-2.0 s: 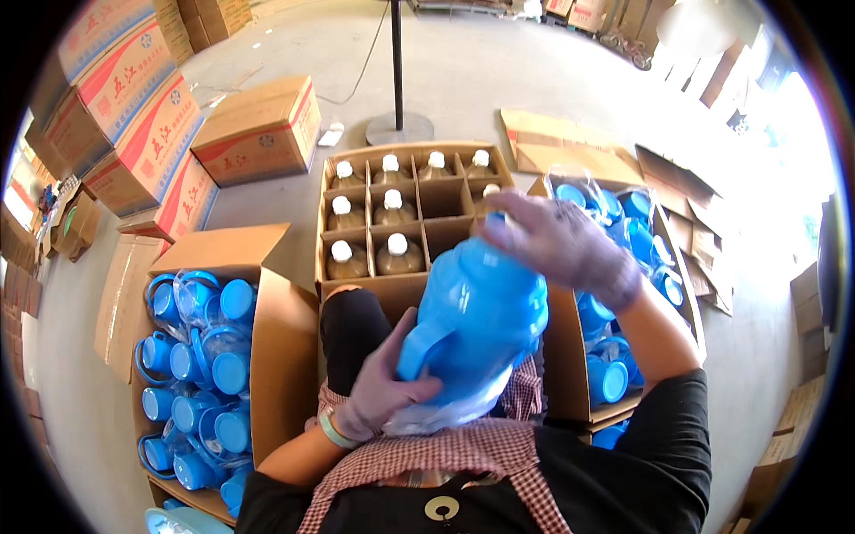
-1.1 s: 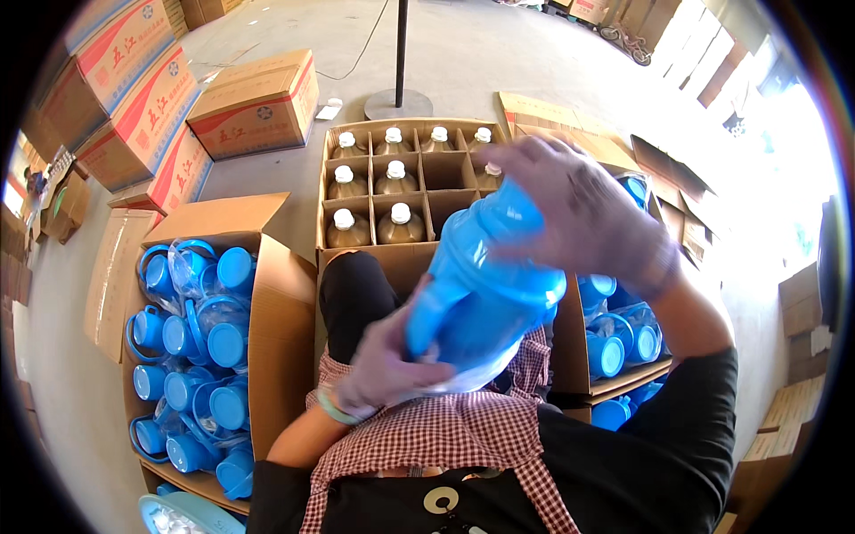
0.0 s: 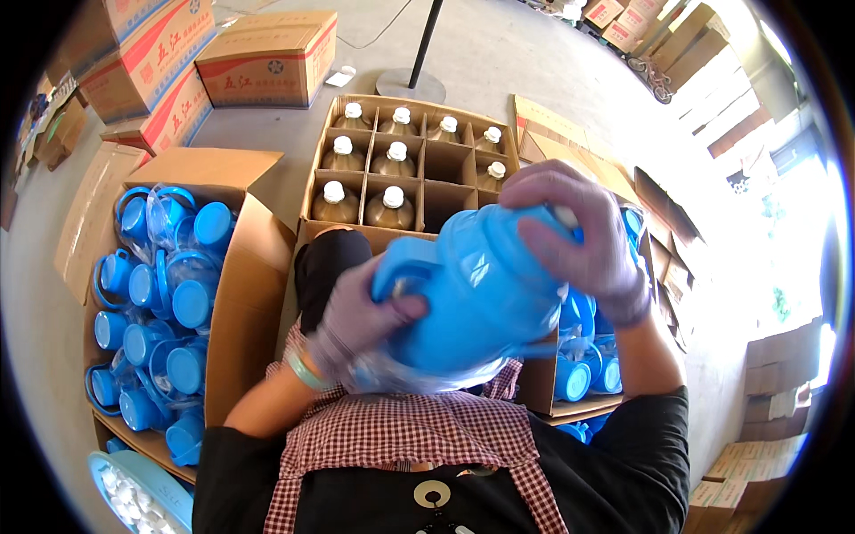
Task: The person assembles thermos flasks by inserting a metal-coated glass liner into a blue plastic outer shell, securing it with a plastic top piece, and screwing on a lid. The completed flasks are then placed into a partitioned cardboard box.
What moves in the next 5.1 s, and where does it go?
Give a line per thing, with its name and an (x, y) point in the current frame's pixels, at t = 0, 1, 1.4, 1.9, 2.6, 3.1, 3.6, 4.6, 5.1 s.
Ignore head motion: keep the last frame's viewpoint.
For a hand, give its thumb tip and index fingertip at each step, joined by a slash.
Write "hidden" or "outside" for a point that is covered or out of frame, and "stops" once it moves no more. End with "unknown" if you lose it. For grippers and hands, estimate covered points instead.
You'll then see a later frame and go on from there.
blue thermos flask in a clear bag: (470, 296) (361, 225) (355, 221) (378, 223) (482, 248) (542, 352) (570, 343) (662, 313) (647, 308)
left hand: (426, 314)/(409, 256) (272, 258)/(315, 233) (267, 246)/(313, 222) (295, 235)/(331, 217) (306, 183)/(379, 189) (465, 306)/(471, 245) (621, 385)/(629, 382) (607, 410)/(633, 395) (472, 268)/(469, 250)
right hand: (517, 257)/(506, 210) (489, 255)/(459, 237) (460, 274)/(460, 256) (468, 286)/(465, 260) (594, 341)/(576, 282) (589, 420)/(609, 328) (544, 412)/(577, 369) (666, 315)/(680, 297) (652, 307)/(661, 280)

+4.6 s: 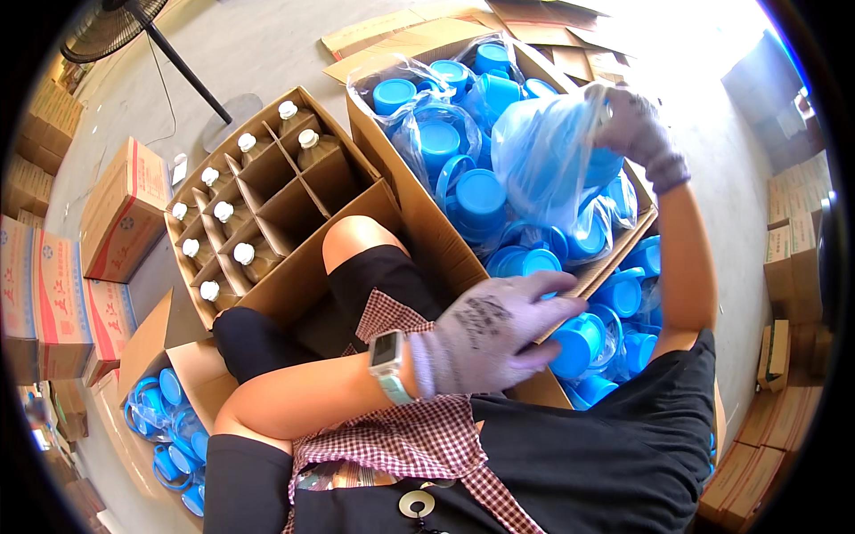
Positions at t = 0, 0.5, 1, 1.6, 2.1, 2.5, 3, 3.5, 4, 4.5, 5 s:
blue thermos flask in a clear bag: (554, 154) (535, 156) (526, 184) (524, 176) stops
blue thermos shell in a clear bag: (574, 240) (574, 240) (574, 240) (574, 240) (574, 240) (574, 240) (574, 240) (560, 232) (611, 251) (190, 427) (218, 349)
blue thermos top piece: hidden hidden hidden hidden hidden (570, 227) (570, 227) (570, 227) (651, 108) (276, 279) (228, 252)
blue cup lid: (588, 235) (588, 235) (588, 235) (566, 219) (585, 202) (554, 170) (539, 166) stops
left hand: (548, 346)/(579, 304) (285, 299)/(286, 274) (227, 321)/(228, 301) (231, 298)/(234, 275) (171, 349)/(174, 333) (178, 342)/(182, 324) (179, 347)/(181, 331) (190, 343)/(194, 325) (176, 329)/(183, 299) (281, 371)/(245, 298) (239, 408)/(240, 381)
right hand: (587, 133)/(590, 99) (564, 135)/(555, 93) (537, 169)/(533, 159) (573, 252)/(578, 195) (587, 232)/(602, 186) (557, 189)/(573, 139) (560, 227)/(569, 209) (580, 267)/(593, 254) (725, 158)/(727, 157) (181, 251)/(188, 213) (334, 390)/(310, 391)

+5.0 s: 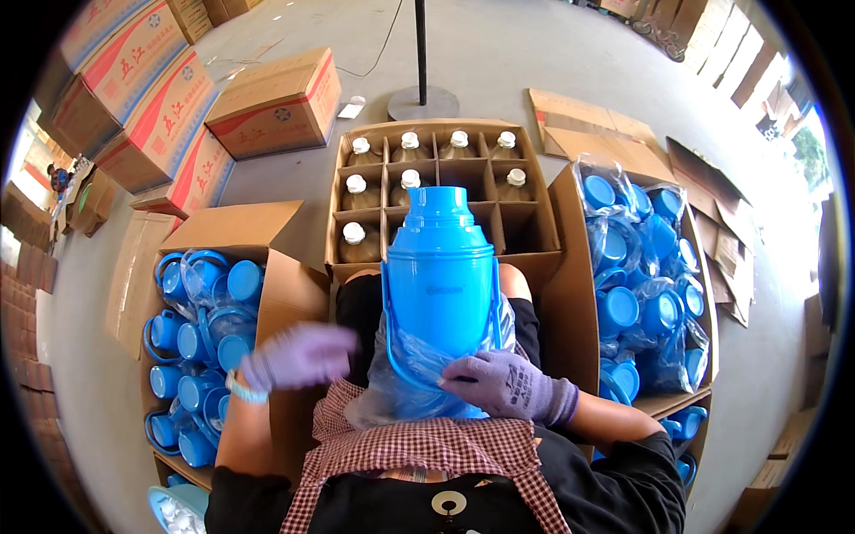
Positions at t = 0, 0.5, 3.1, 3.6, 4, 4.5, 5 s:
blue thermos shell in a clear bag: (442, 307) (437, 284) (433, 291) stops
blue thermos top piece: (440, 224) (434, 232) (315, 214) (298, 279) (363, 168) (430, 224) (418, 227)
silver glass liner: hidden hidden (454, 128) (418, 188) (424, 224) hidden hidden
left hand: (346, 358)/(356, 333) (388, 219)/(425, 232) (275, 179)/(332, 158) (260, 240)/(304, 222) (318, 149)/(367, 140) (404, 182)/(445, 189) (390, 186)/(428, 193)
right hand: (466, 394)/(446, 385) (463, 318)/(450, 258) outside (399, 86)/(406, 103) (404, 187)/(427, 185) (464, 152)/(460, 155) (419, 205)/(416, 174)

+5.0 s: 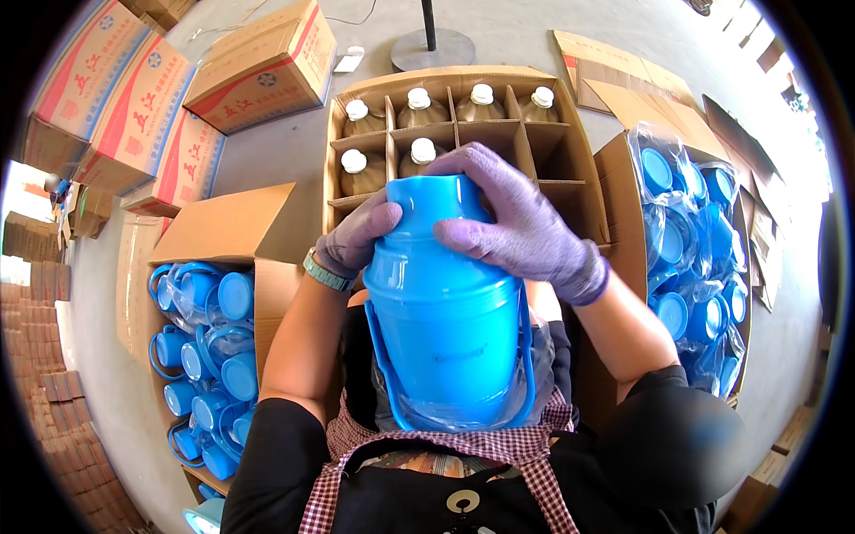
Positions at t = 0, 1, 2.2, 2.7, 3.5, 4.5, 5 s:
blue thermos shell in a clear bag: (454, 350) (458, 356) (461, 352) (468, 352) (457, 495) outside outside
blue thermos top piece: (438, 240) (453, 246) (454, 239) (456, 245) (459, 502) outside outside
silver glass liner: hidden (444, 184) hidden (446, 190) (518, 312) (508, 505) hidden
left hand: (390, 203)/(450, 188) (447, 220)/(441, 195) (374, 224)/(396, 209) (415, 327)/(416, 292) (455, 264)/(498, 244) (384, 470)/(413, 421) (391, 445)/(417, 410)
right hand: (438, 245)/(431, 173) (502, 218)/(443, 176) (479, 238)/(474, 140) (513, 240)/(490, 238) (532, 518)/(270, 358) outside outside

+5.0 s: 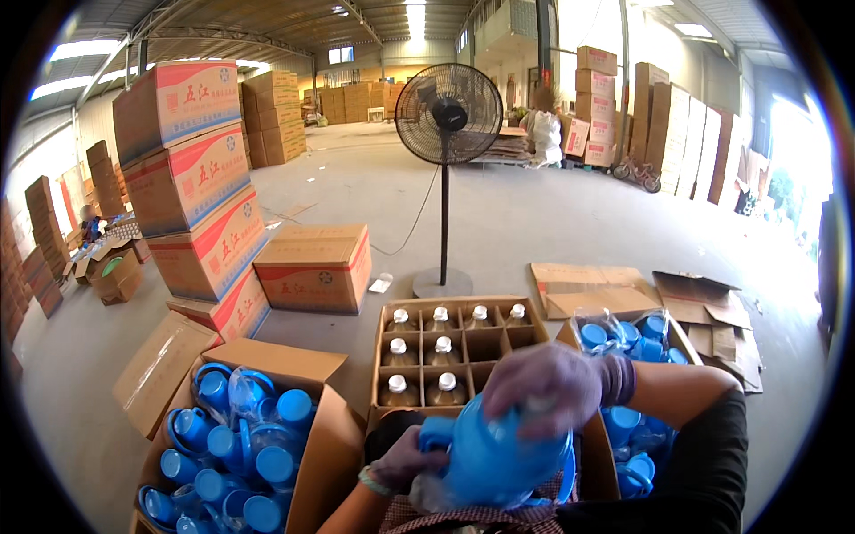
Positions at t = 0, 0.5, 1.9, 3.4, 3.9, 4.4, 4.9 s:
blue thermos shell in a clear bag: (494, 461) (506, 442) (435, 397) (439, 398) (536, 455) (582, 454) (707, 437)
blue thermos top piece: (514, 430) (531, 394) (347, 347) (397, 325) (566, 466) (595, 471) (749, 475)
silver glass liner: hidden hidden hidden (373, 280) (594, 464) (606, 472) (646, 468)
left hand: (446, 462)/(461, 445) (475, 447)/(469, 421) (369, 415)/(392, 397) (368, 408)/(395, 405) (449, 449)/(449, 423) (597, 388)/(605, 373) (602, 469)/(623, 451)
right hand: (526, 434)/(494, 412) (525, 374)/(515, 352) (510, 422)/(504, 406) (565, 414)/(554, 408) (599, 470)/(604, 393) (601, 488)/(618, 424) (753, 448)/(784, 424)

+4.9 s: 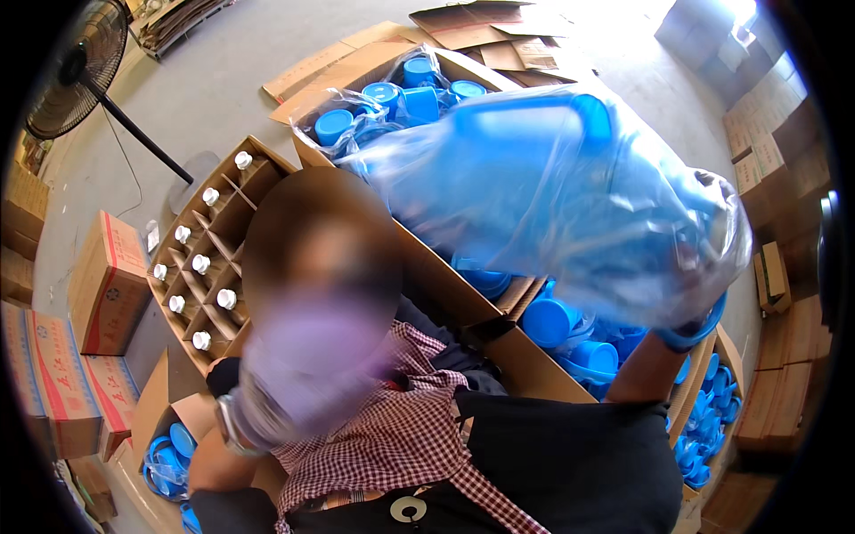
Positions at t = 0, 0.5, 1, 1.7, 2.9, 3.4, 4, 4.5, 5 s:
blue thermos shell in a clear bag: (548, 200) (543, 181) (497, 205) (519, 214) stops
blue thermos top piece: (661, 247) (580, 151) (519, 201) (526, 218) hidden hidden hidden hidden hidden
silver glass liner: (475, 269) (516, 221) (538, 194) (531, 216) hidden hidden hidden hidden hidden
blue cup lid: (551, 164) (551, 164) (551, 164) (544, 160) (522, 207) stops
blue thermos shell in a clear bag: (526, 180) (526, 180) (526, 180) (526, 180) (519, 159) (167, 302) (258, 362) (265, 348) (292, 316)
left hand: (369, 384)/(379, 348) (255, 352)/(243, 327) (258, 354)/(247, 331) (239, 375)/(228, 354) (223, 389)/(212, 370) (358, 375)/(261, 272) (258, 350)/(268, 331) (249, 346)/(258, 328) (257, 343)/(267, 327)
right hand: (657, 229)/(706, 186) (588, 167)/(572, 120) (540, 218)/(519, 182) (550, 176)/(553, 148) (532, 146)/(533, 145) unknown

